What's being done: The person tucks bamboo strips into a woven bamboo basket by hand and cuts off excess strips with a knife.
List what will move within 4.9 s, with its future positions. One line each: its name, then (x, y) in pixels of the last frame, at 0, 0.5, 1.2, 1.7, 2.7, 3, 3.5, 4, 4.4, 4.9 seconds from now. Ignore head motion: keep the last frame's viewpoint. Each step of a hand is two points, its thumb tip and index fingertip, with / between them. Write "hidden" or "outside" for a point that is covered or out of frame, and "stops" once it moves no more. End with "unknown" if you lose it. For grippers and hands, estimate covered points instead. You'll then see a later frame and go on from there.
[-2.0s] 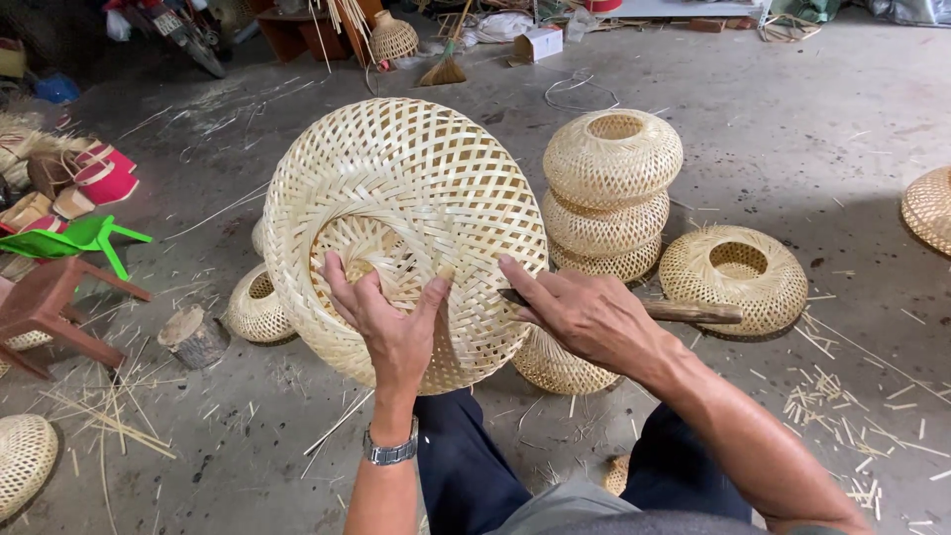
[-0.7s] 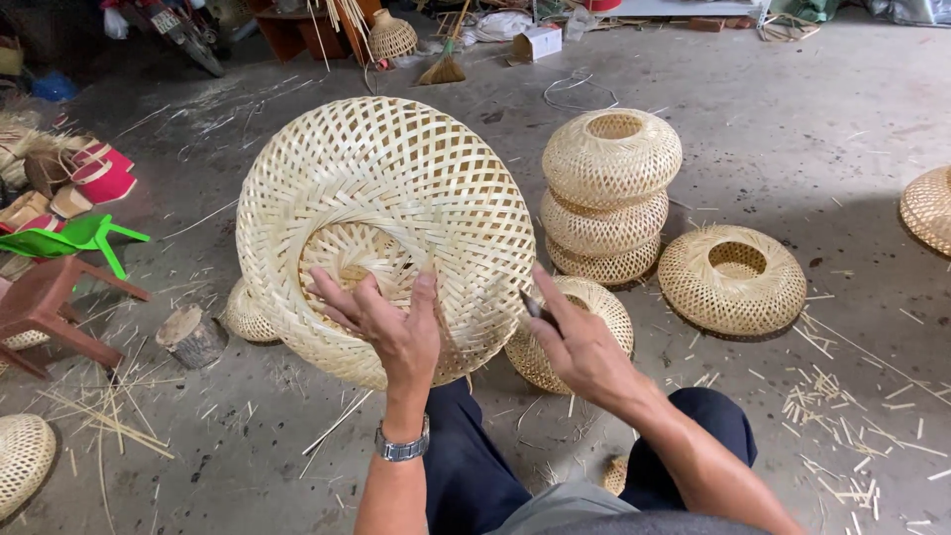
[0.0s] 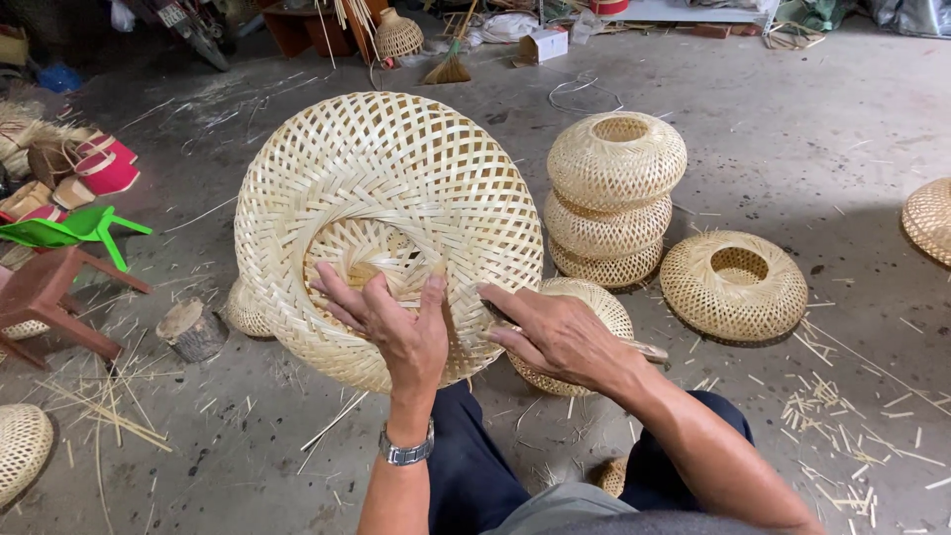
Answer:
large woven bamboo basket: (388, 241) (401, 248) (405, 243) (405, 226) (401, 237) (418, 247) (413, 245) (401, 243) (423, 256) (429, 257)
knife with wooden handle: (580, 331) (587, 331) (611, 319) (629, 365) (574, 345) (576, 353) (579, 356) (564, 348) (646, 322) (619, 324)
left hand: (437, 279)/(391, 274) (447, 285)/(399, 278) (461, 295)/(414, 279) (410, 300)/(381, 287) (397, 265)/(372, 267) (421, 261)/(386, 269) (426, 260)/(385, 269) (430, 261)/(386, 272) (414, 265)/(388, 273) (462, 268)/(415, 265)
right hand: (493, 337)/(486, 287) (519, 316)/(508, 268) (519, 310)/(484, 272) (598, 279)/(600, 245) (539, 332)/(548, 279) (507, 333)/(522, 267) (488, 330)/(474, 285) (501, 315)/(493, 283) (616, 267)/(639, 229) (511, 332)/(494, 277)

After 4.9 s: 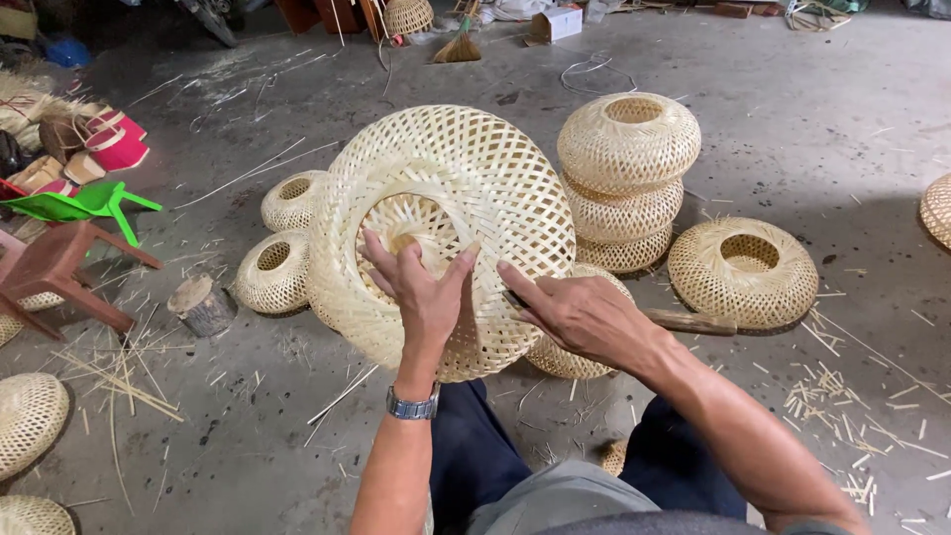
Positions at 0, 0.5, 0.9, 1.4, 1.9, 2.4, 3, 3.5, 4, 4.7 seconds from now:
large woven bamboo basket: (440, 242) (440, 238) (436, 253) (420, 252) (436, 281) (449, 333) (445, 318) (425, 276) (429, 266) (431, 249)
knife with wooden handle: (632, 314) (627, 315) (593, 311) (622, 317) (603, 334) (595, 333) (658, 344) (559, 379) (547, 373) (582, 365)
left hand: (472, 254)/(425, 250) (479, 257)/(427, 245) (471, 265)/(420, 251) (473, 262)/(422, 252) (469, 276)/(426, 273) (464, 325)/(425, 315) (479, 366)/(441, 338) (482, 328)/(441, 317) (482, 321)/(438, 310) (469, 320)/(435, 309)
right hand: (521, 319)/(505, 263) (524, 324)/(495, 285) (530, 293)/(517, 257) (514, 329)/(490, 282) (508, 345)/(485, 318) (547, 307)/(541, 275) (625, 298)/(639, 266) (533, 368)/(551, 309) (515, 359)/(536, 298) (538, 336)/(538, 296)

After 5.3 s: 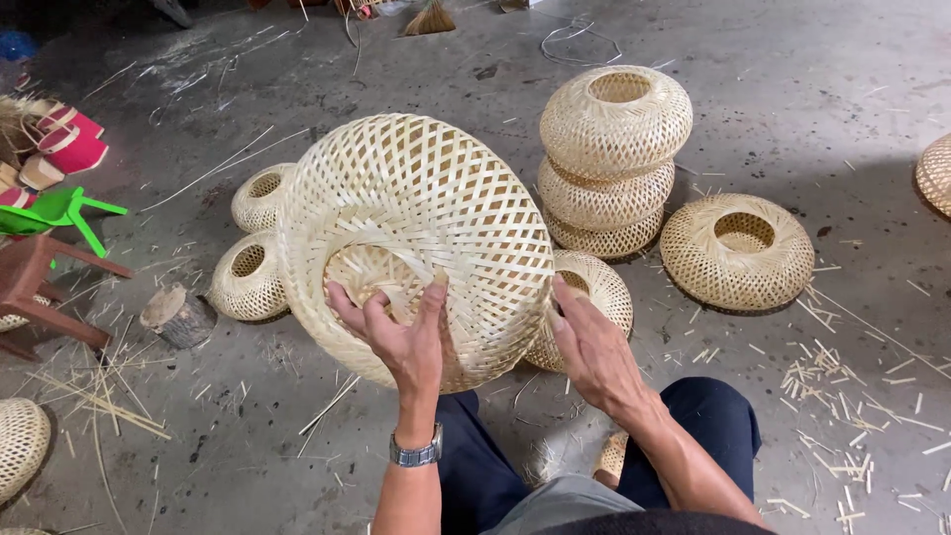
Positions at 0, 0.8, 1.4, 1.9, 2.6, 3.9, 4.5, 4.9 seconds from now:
large woven bamboo basket: (415, 251) (376, 246) (390, 252) (401, 240) (430, 244) (431, 253) (411, 246) (395, 241)
knife with wooden handle: (587, 342) (598, 343) (589, 350) (563, 412) (595, 323) (644, 317) (626, 345) (584, 377)
left hand: (438, 292)/(395, 296) (449, 295)/(385, 300) (448, 297)/(389, 303) (427, 292)/(382, 297) (393, 282)/(394, 282) (408, 269)/(393, 282) (407, 275)/(374, 285) (409, 274)/(368, 287)
right hand: (558, 313)/(565, 274) (517, 325)/(528, 257) (509, 330)/(493, 285) (496, 417)/(473, 380) (549, 299)/(552, 266) (565, 315)/(560, 246) (530, 325)/(514, 273) (500, 378)/(473, 337)

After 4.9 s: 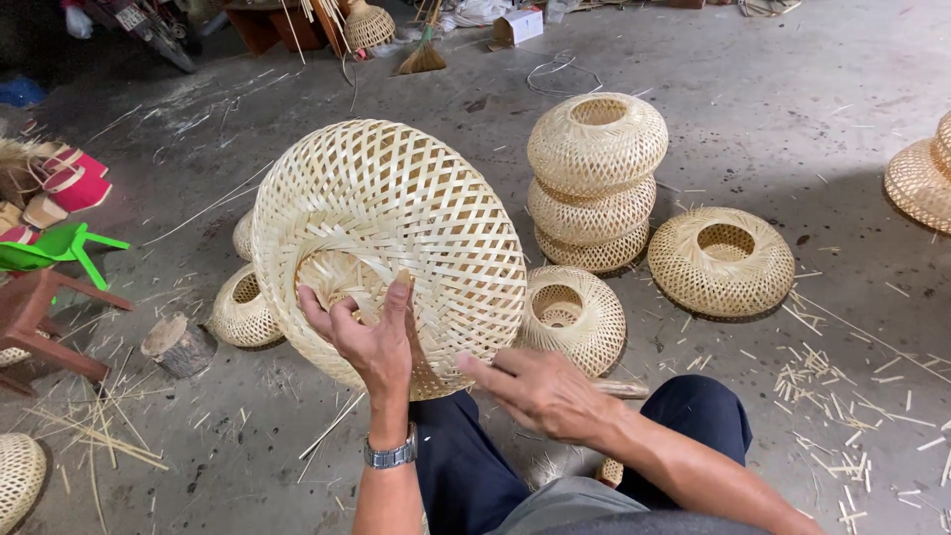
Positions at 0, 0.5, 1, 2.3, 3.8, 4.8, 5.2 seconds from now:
large woven bamboo basket: (389, 257) (406, 260) (423, 269) (407, 257) (361, 263) (373, 266) (363, 259)
knife with wooden handle: (572, 382) (585, 342) (581, 320) (580, 323) (548, 325) (609, 293) (602, 314)
left hand: (403, 288)/(363, 303) (388, 292)/(369, 304) (398, 294)/(384, 304) (419, 316)/(372, 302) (447, 317)/(378, 319) (425, 321)/(363, 321) (436, 318)/(368, 317)
right hand: (492, 386)/(465, 346) (533, 324)/(538, 271) (517, 323)/(515, 283) (520, 314)/(523, 281) (502, 313)/(507, 244) (583, 268)/(595, 229) (510, 324)/(495, 255)

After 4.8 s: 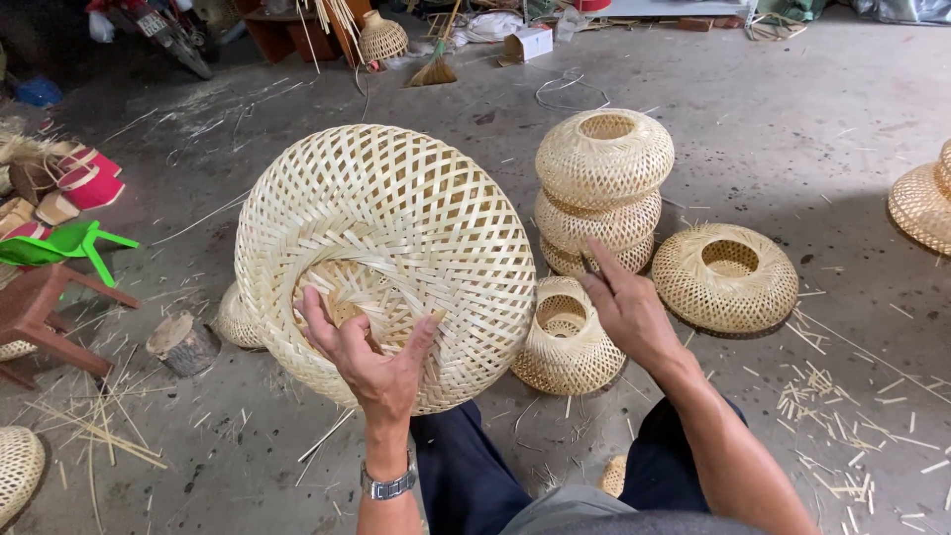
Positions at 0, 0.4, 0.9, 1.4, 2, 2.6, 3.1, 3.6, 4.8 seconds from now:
large woven bamboo basket: (386, 267) (377, 260) (375, 264) (356, 280) (376, 275) (378, 272) (380, 266) (399, 273) (406, 266)
knife with wooden handle: (617, 302) (611, 321) (611, 330) (589, 384) (601, 326) (590, 384) (595, 337) (596, 319) (610, 324)
right hand: (592, 276)/(604, 238) (519, 328)/(507, 259) (536, 314)/(497, 280) (499, 386)/(474, 349) (522, 319)/(479, 290) (504, 413)/(467, 379) (508, 337)/(491, 279) (535, 305)/(522, 264) (528, 333)/(486, 298)

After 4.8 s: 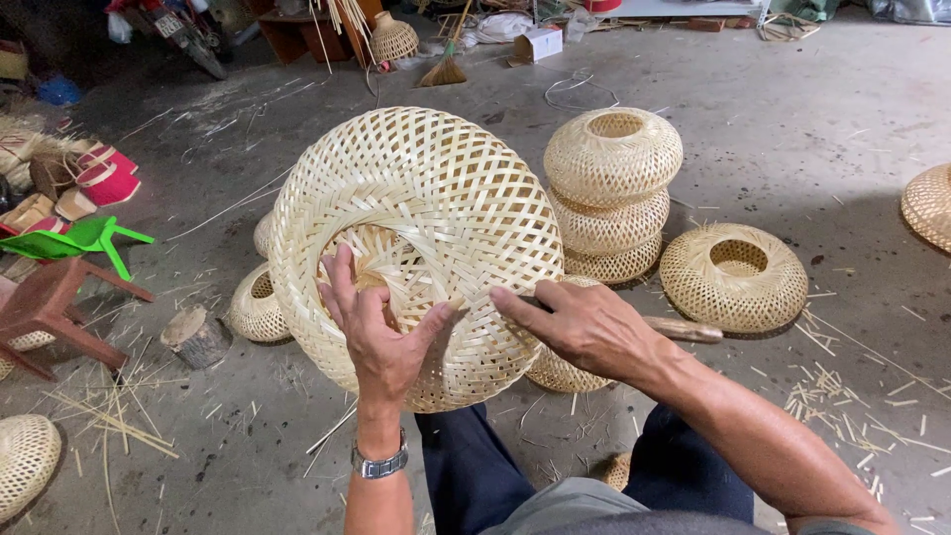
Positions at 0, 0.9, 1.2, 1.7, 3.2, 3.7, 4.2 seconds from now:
large woven bamboo basket: (415, 259) (423, 239) (431, 245) (450, 268) (433, 251) (391, 244) (374, 242)
knife with wooden handle: (617, 318) (586, 329) (603, 328) (605, 307) (600, 313) (569, 324) (578, 317)
left hand: (453, 311)/(396, 309) (407, 288)/(379, 273) (407, 281)/(387, 271) (416, 289)/(404, 278) (427, 297)/(396, 282) (447, 294)/(381, 292) (449, 307)/(374, 299)
right hand: (534, 326)/(493, 290) (557, 317)/(560, 266) (551, 317)/(561, 252) (534, 334)/(524, 285) (543, 305)/(550, 274) (528, 315)/(527, 258) (538, 301)/(547, 236)

